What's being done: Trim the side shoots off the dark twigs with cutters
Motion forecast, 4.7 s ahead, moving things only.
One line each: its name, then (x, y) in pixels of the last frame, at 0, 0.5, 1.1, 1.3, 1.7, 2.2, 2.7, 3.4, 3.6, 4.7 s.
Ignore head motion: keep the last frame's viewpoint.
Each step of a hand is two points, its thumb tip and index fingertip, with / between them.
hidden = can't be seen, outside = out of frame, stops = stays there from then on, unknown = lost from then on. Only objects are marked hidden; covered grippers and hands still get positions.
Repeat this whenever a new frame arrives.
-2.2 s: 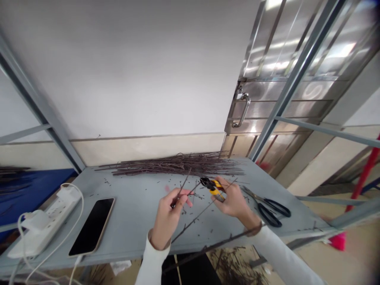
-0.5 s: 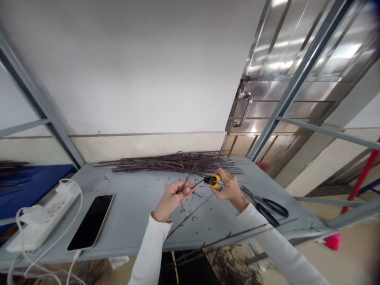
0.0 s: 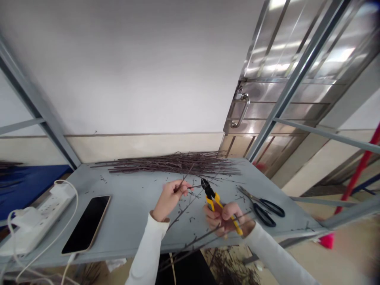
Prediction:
yellow-handled cutters: (215, 203) (212, 186) (210, 179) (245, 168) (308, 208) (238, 185) (212, 195) (215, 201) stops
dark branching twig: (179, 217) (178, 220) (182, 222) (178, 225) (179, 224) (180, 226) (179, 229) (180, 234) (179, 233) (174, 239)
left hand: (190, 185)/(192, 190) (193, 191)/(193, 195) (190, 184)/(190, 186) (183, 184)/(184, 186) (184, 184)/(186, 185) (188, 187)/(187, 186) (187, 186)/(190, 190) (182, 184)/(184, 184) (184, 185)/(186, 185) (170, 232)/(165, 209)
right hand: (217, 214)/(216, 212) (211, 196)/(210, 189) (207, 185)/(212, 179) (231, 173)/(235, 172) (305, 196)/(298, 200) (230, 184)/(238, 186) (209, 200)/(213, 194) (245, 231)/(212, 215) (202, 220)/(197, 211) (183, 215)/(180, 219)

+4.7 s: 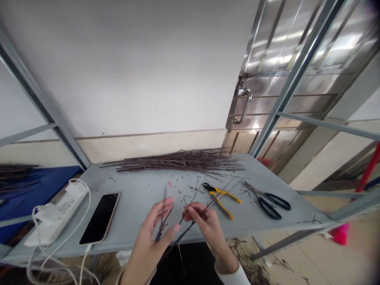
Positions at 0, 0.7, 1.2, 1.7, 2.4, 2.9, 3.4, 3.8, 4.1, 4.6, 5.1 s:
dark-handled scissors: (267, 199) (267, 199) (267, 199) (267, 199) (267, 199) (267, 199) (267, 199) (267, 199) (263, 196) (264, 197) (249, 177)
dark branching twig: (180, 228) (174, 235) (169, 250) (173, 243) (202, 218) (203, 214) (196, 216) (194, 213) (193, 210) stops
left hand: (177, 221)/(172, 202) (153, 264)/(157, 231) (130, 228)/(148, 224) (135, 171)/(146, 174) (173, 185)/(180, 184) (200, 186)/(197, 187) (187, 178)/(189, 180) (183, 178)/(183, 178) (182, 178)/(182, 180) (183, 179)/(184, 181) (185, 186)/(187, 187)
right hand: (189, 207)/(186, 212) (185, 211)/(183, 215) (179, 228)/(180, 233) (193, 197)/(193, 199) (233, 161)/(231, 163) (216, 165)/(213, 164) unknown

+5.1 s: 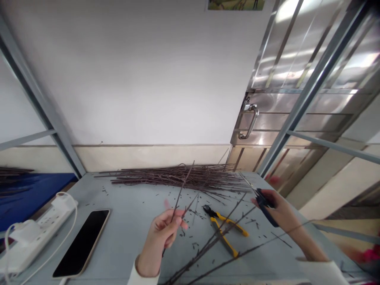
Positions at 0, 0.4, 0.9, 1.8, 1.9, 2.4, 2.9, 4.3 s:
dark-handled scissors: (260, 215) (235, 185) (220, 184) (230, 248) (229, 244) (226, 240) (224, 231) (232, 229)
dark branching twig: (192, 252) (192, 247) (189, 253) (192, 267) (191, 266) (190, 260) (190, 271) (190, 259)
left hand: (181, 217)/(184, 215) (179, 224)/(184, 222) (176, 225)/(182, 221) (187, 224)/(188, 221) (188, 223)/(188, 220) (185, 217)/(185, 212) (193, 225)/(196, 223) (192, 223)/(194, 218)

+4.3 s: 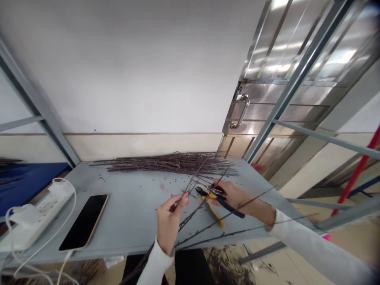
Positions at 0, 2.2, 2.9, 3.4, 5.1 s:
yellow-handled cutters: (211, 202) (205, 188) (199, 191) (199, 190) (196, 191)
dark-handled scissors: (220, 198) (248, 199) stops
dark branching twig: (184, 226) (179, 228) stops
left hand: (186, 198)/(188, 195) (177, 192)/(181, 194) (175, 193)/(179, 194) (181, 197)/(184, 201) (179, 194)/(184, 196)
right hand: (209, 199)/(215, 193) (209, 195)/(206, 196) (204, 204)/(198, 193) (204, 201)/(199, 193) (195, 200)/(192, 190)

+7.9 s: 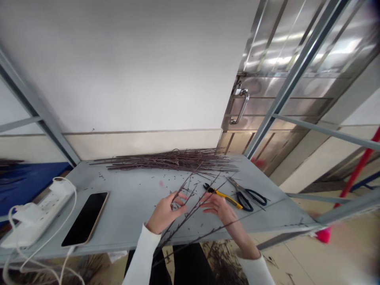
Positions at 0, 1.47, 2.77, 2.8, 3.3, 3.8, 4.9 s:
dark-handled scissors: (246, 194) (244, 193) (244, 189) (243, 189) (233, 190) (230, 192) (227, 195)
dark branching twig: (180, 218) (176, 209) (173, 205) (173, 205) (173, 207) (174, 208) (176, 203)
left hand: (186, 206)/(186, 199) (186, 209)/(175, 208) (180, 208)/(179, 209) (180, 208)/(179, 209) (181, 212)/(179, 212) (185, 207)/(187, 199) (185, 201)/(177, 204)
right hand: (221, 195)/(204, 196) (248, 199)/(248, 196) (232, 192)/(236, 188) (232, 192)/(235, 188) (221, 195)/(225, 191) (219, 195)/(227, 194) (217, 198)/(219, 193)

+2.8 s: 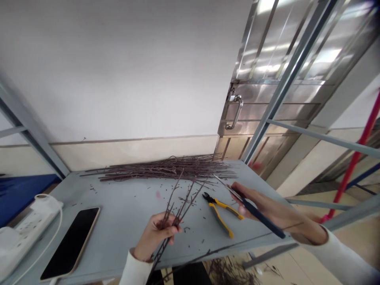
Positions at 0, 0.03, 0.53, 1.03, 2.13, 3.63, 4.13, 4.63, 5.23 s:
dark-handled scissors: (248, 205) (247, 205) (237, 206) (234, 209) (231, 211) (232, 220) stops
left hand: (179, 227)/(178, 226) (178, 227)/(178, 227) (180, 231)/(178, 230) (184, 226)/(186, 214) (184, 218)/(175, 222) (182, 221)/(185, 221) (184, 224)/(186, 226) (182, 222)/(183, 220) (184, 224)/(187, 224)
right hand: (235, 207)/(238, 202) (234, 207)/(237, 202) (223, 211)/(227, 206) (221, 211)/(229, 209) (218, 214)/(220, 208) (219, 229)/(232, 228) (218, 230)/(229, 224) (214, 221)/(239, 219) (218, 228)/(229, 218)

